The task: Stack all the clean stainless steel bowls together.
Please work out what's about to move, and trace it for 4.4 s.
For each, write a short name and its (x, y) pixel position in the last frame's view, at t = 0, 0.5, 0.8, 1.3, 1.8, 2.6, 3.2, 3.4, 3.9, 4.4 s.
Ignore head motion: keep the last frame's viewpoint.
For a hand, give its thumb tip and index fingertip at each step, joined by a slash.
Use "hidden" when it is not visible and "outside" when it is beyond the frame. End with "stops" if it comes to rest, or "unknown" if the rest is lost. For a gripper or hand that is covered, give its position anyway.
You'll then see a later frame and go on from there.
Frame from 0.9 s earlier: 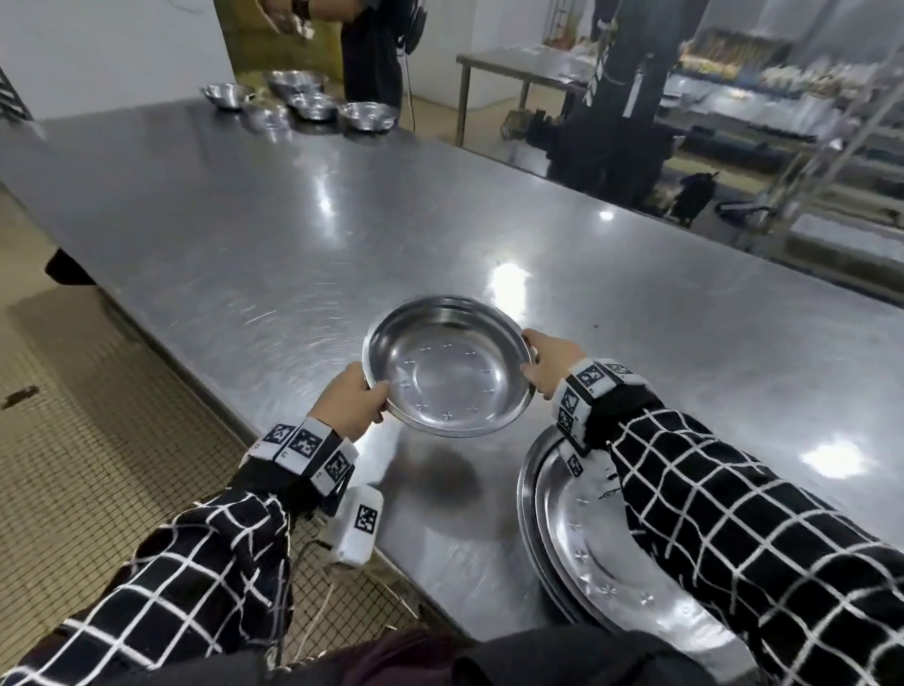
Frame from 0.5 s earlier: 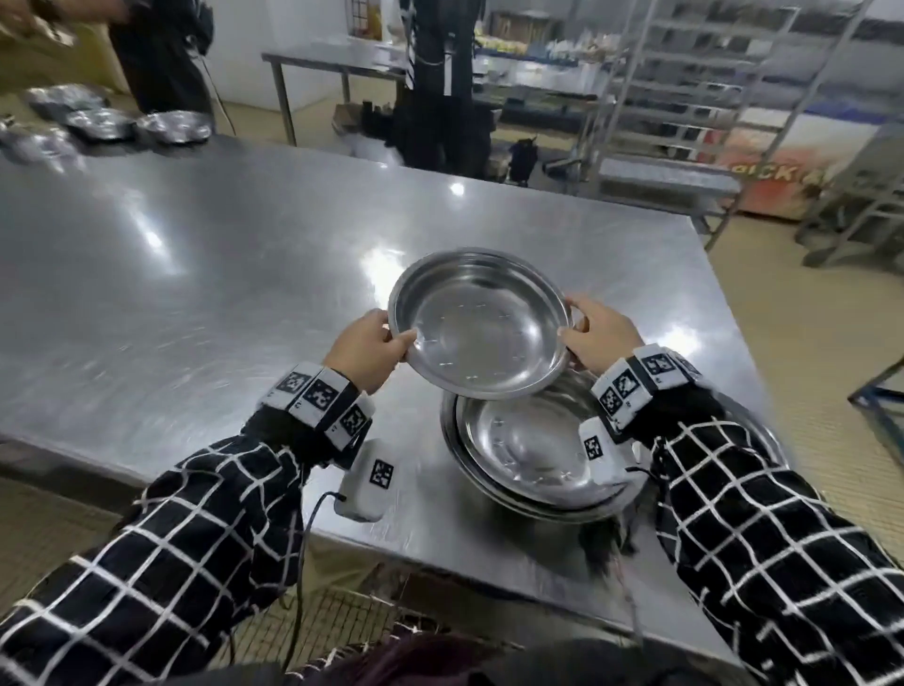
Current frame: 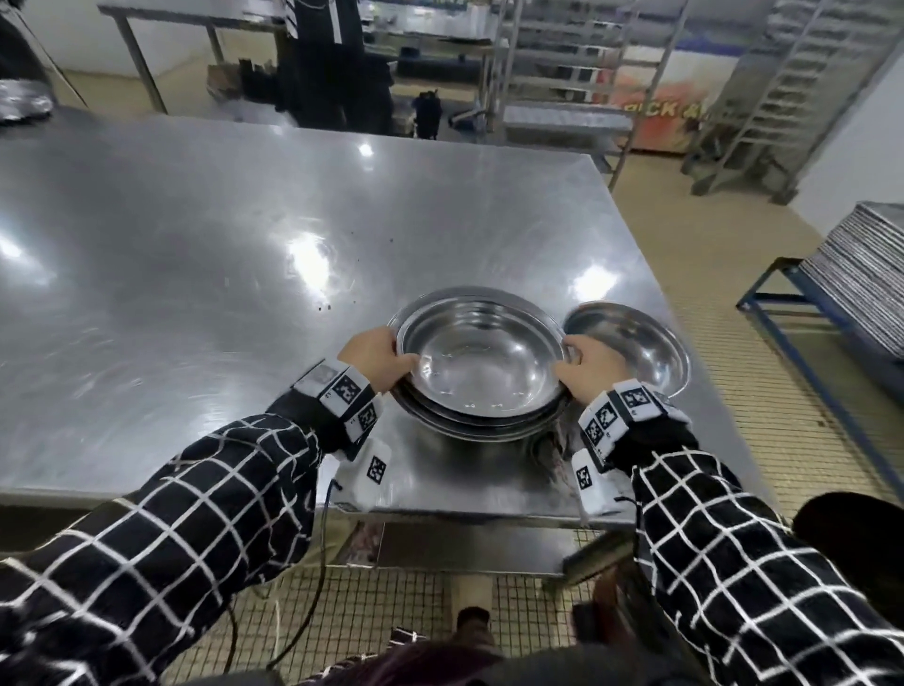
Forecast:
medium stainless steel bowl: (482, 355) (487, 356) (487, 356) (487, 356) (487, 356) (487, 356) (479, 366) (472, 390) (491, 489) outside
small stainless steel bowl: (629, 351) (629, 351) (629, 351) (633, 348) (670, 274) (484, 348) (480, 366) (473, 391) (491, 489) outside
large nested stainless steel bowls: (479, 368) (479, 368) (479, 368) (479, 368) (479, 368) (479, 368) (479, 372) (472, 396) (491, 494) outside
left hand: (418, 352)/(404, 352) (498, 329)/(486, 327) (636, 365)/(619, 384) (613, 386)/(576, 393) (627, 304)/(605, 296) (426, 364)/(404, 352) (420, 386)/(384, 370) (413, 419)/(375, 405) (429, 552)/(365, 542) outside
right hand: (558, 362)/(561, 343) (623, 347)/(619, 330) (695, 342)/(695, 326) (673, 354)/(668, 347) (716, 302)/(708, 294) (536, 358)/(543, 341) (535, 388)/(575, 359) (527, 414)/(566, 374) (564, 511)/(590, 453) outside/(626, 650)

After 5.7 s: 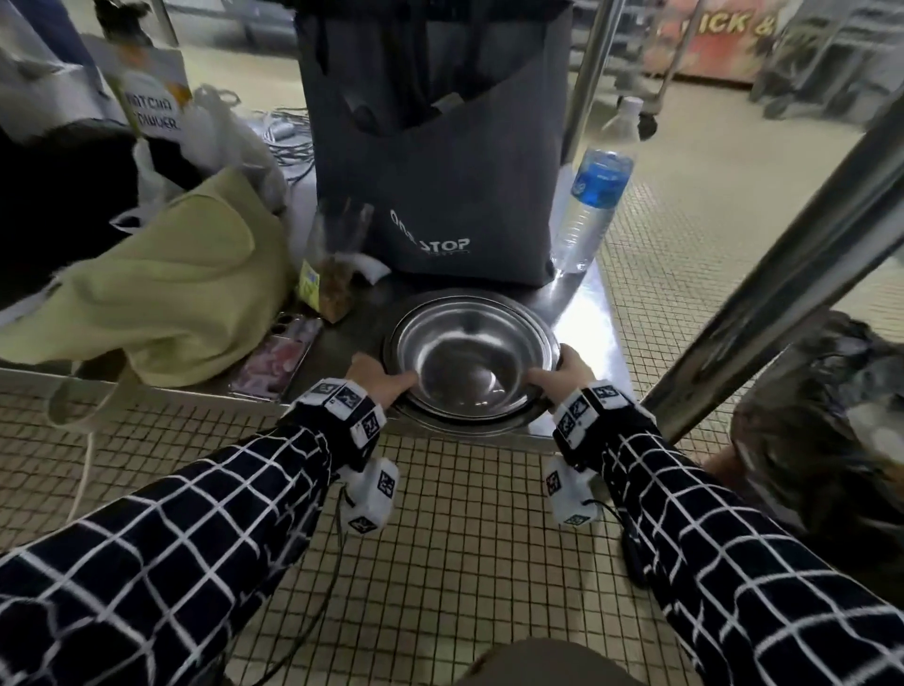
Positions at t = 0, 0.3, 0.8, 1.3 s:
medium stainless steel bowl: (470, 355) (473, 352) (481, 337) (480, 306)
small stainless steel bowl: (470, 355) (473, 352) (481, 336) (480, 303)
large nested stainless steel bowls: (470, 362) (472, 359) (481, 343) (479, 313)
left hand: (419, 373)/(362, 363) (423, 365)/(368, 328) (442, 397)/(409, 331) (443, 358)/(420, 304)
right hand: (519, 379)/(539, 359) (529, 356)/(566, 326) (505, 383)/(524, 342) (508, 341)/(523, 308)

